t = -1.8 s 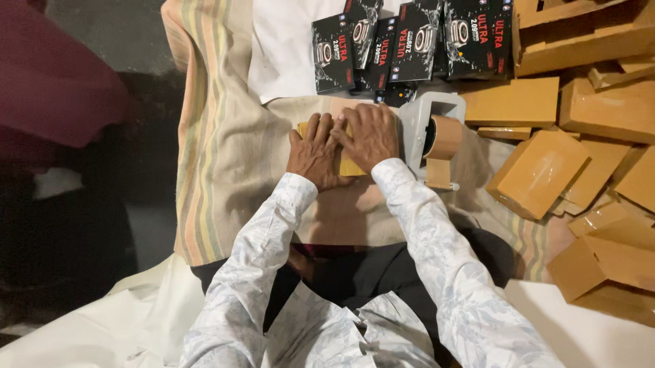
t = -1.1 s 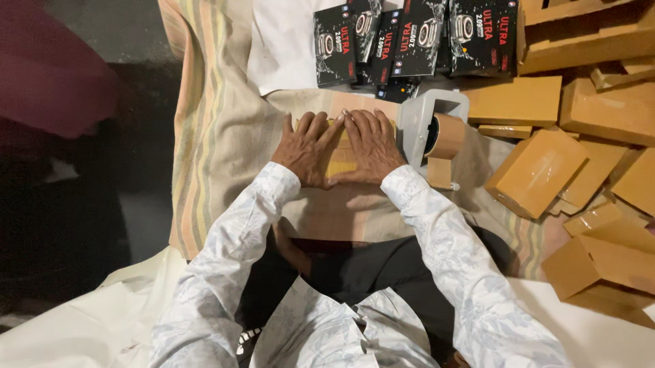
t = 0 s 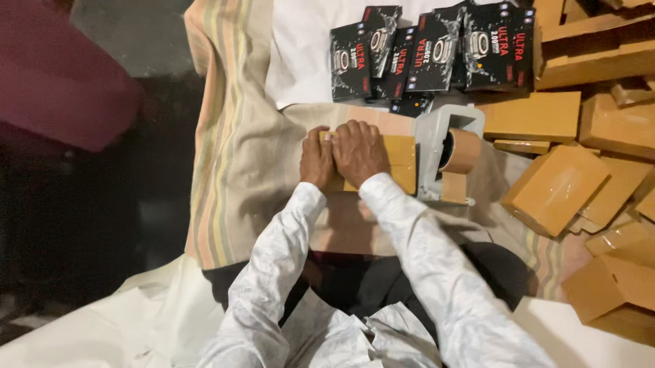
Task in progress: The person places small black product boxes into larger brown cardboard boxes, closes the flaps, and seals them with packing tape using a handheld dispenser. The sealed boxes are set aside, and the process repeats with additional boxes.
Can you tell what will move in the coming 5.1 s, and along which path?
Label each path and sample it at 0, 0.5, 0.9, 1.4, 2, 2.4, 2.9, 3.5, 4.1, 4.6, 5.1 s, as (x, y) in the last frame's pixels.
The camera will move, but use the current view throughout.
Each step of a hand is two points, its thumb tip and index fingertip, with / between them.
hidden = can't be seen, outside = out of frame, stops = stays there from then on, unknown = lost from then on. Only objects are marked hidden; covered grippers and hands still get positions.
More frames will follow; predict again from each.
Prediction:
taped yellow-brown cardboard box: (366, 164) (365, 165) (366, 156) (363, 148) (362, 150) (363, 153) (364, 141) (361, 143) (360, 143) (359, 146) (359, 162)
left hand: (327, 136)/(322, 127) (330, 134)/(325, 128) (360, 148)/(352, 120) (363, 165)/(361, 124) (354, 184)/(311, 126) (328, 179)/(310, 153) (312, 135)/(301, 119) (321, 113)/(316, 115) (318, 115)/(314, 117) (318, 116)/(312, 121) (318, 129)/(311, 134)
right hand: (333, 139)/(344, 135) (372, 155)/(391, 128) (370, 143)/(385, 121) (366, 154)/(376, 121) (363, 175)/(412, 140) (368, 187)/(410, 145) (355, 174)/(362, 146) (376, 109)/(386, 118) (354, 116)/(369, 117) (367, 171)/(399, 144) (352, 191)/(355, 148)

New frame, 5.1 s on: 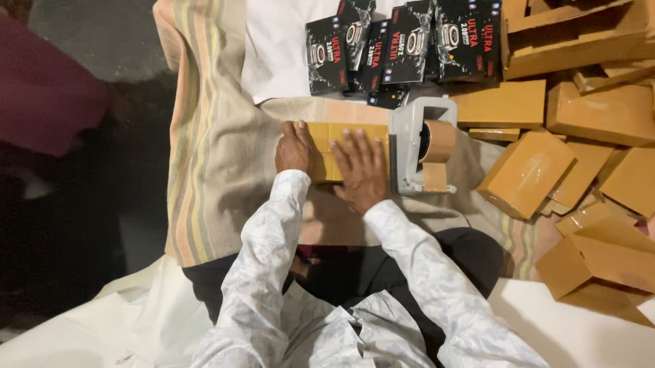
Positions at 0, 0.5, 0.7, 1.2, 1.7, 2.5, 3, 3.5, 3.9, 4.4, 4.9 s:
taped yellow-brown cardboard box: (343, 152) (337, 153) (334, 150) (327, 154) (322, 114) hidden hidden hidden hidden hidden hidden
brown cardboard box with flaps: (526, 174) (526, 174) (526, 174) (526, 174) (526, 174) (526, 174) (526, 174) (549, 160) (454, 196) (335, 142) (332, 150)
left hand: (300, 120)/(294, 126) (335, 164)/(293, 133) (347, 187)/(320, 135) (341, 189)/(362, 119) (320, 168)/(309, 126) (327, 201)/(328, 183) (339, 203)/(341, 193) (344, 197)/(349, 189) (420, 192)/(402, 143) (334, 148)/(308, 108) (303, 127)/(293, 83)
right hand: (337, 181)/(338, 138) (358, 160)/(389, 137) (363, 156)/(388, 132) (363, 156)/(383, 131) (361, 132)/(357, 135) (309, 148)/(299, 138) (506, 178)/(520, 168) (543, 168)/(548, 160) (472, 211)/(449, 187) (343, 182)/(364, 149) (370, 171)/(383, 136)

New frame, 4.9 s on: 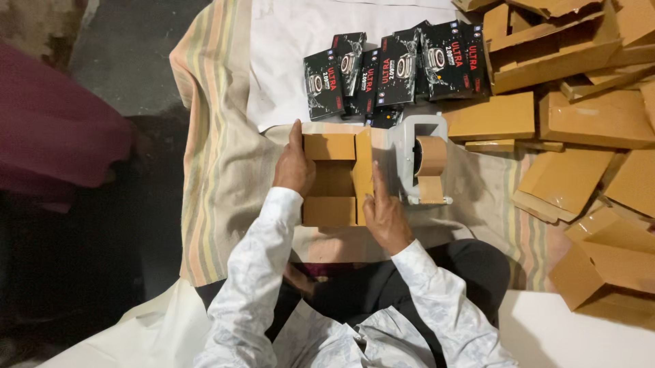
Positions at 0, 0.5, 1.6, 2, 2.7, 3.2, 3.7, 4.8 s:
black ULTRA product box: (454, 60) (454, 60) (454, 60) (454, 60) (454, 60) (450, 62) (457, 71) (339, 167)
left hand: (304, 159)/(293, 119) (312, 164)/(302, 129) (328, 235)/(322, 212) (308, 201)/(296, 187) (321, 201)/(315, 145) (327, 200)/(314, 143) (333, 201)/(317, 144) (313, 190)/(312, 152)
right hand: (369, 197)/(379, 163) (366, 190)/(379, 152) (353, 140)/(358, 131) (382, 146)/(389, 119) (393, 150)/(399, 132) (422, 104)/(468, 67) (486, 117)/(487, 78) (359, 187)/(363, 163)

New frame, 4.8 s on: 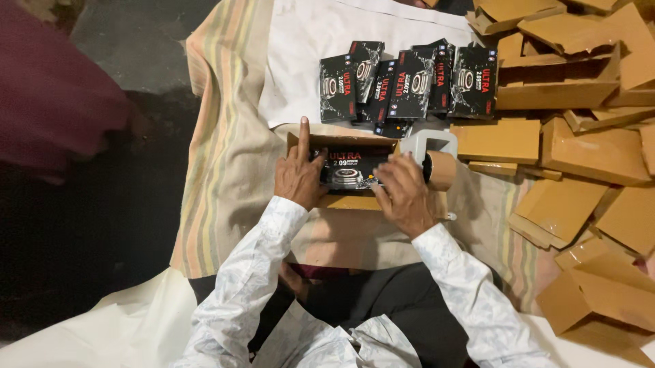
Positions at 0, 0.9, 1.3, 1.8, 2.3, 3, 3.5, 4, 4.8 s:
brown cardboard box with flaps: (345, 172) (344, 170) (345, 178) (349, 182) (343, 182) (359, 165) (358, 165) (355, 185) (356, 169)
black ULTRA product box: (351, 170) (351, 171) (349, 181) (349, 183) (339, 185) (354, 166) (356, 171) (355, 183) hidden
left hand: (322, 190)/(325, 152) (319, 175)/(313, 163) (331, 182)/(316, 151) (313, 163)/(307, 164) (316, 161)/(310, 159) (319, 170)/(313, 148) (342, 180)/(334, 163) (320, 161)/(326, 156) (360, 184)/(353, 155)
right hand: (369, 191)/(375, 168) (375, 199)/(375, 198) (384, 204)/(377, 203) (383, 209)/(393, 185) (391, 212)/(383, 198) (370, 207)/(358, 154) (359, 189)/(367, 132) (375, 209)/(373, 198) (365, 193)/(371, 165)

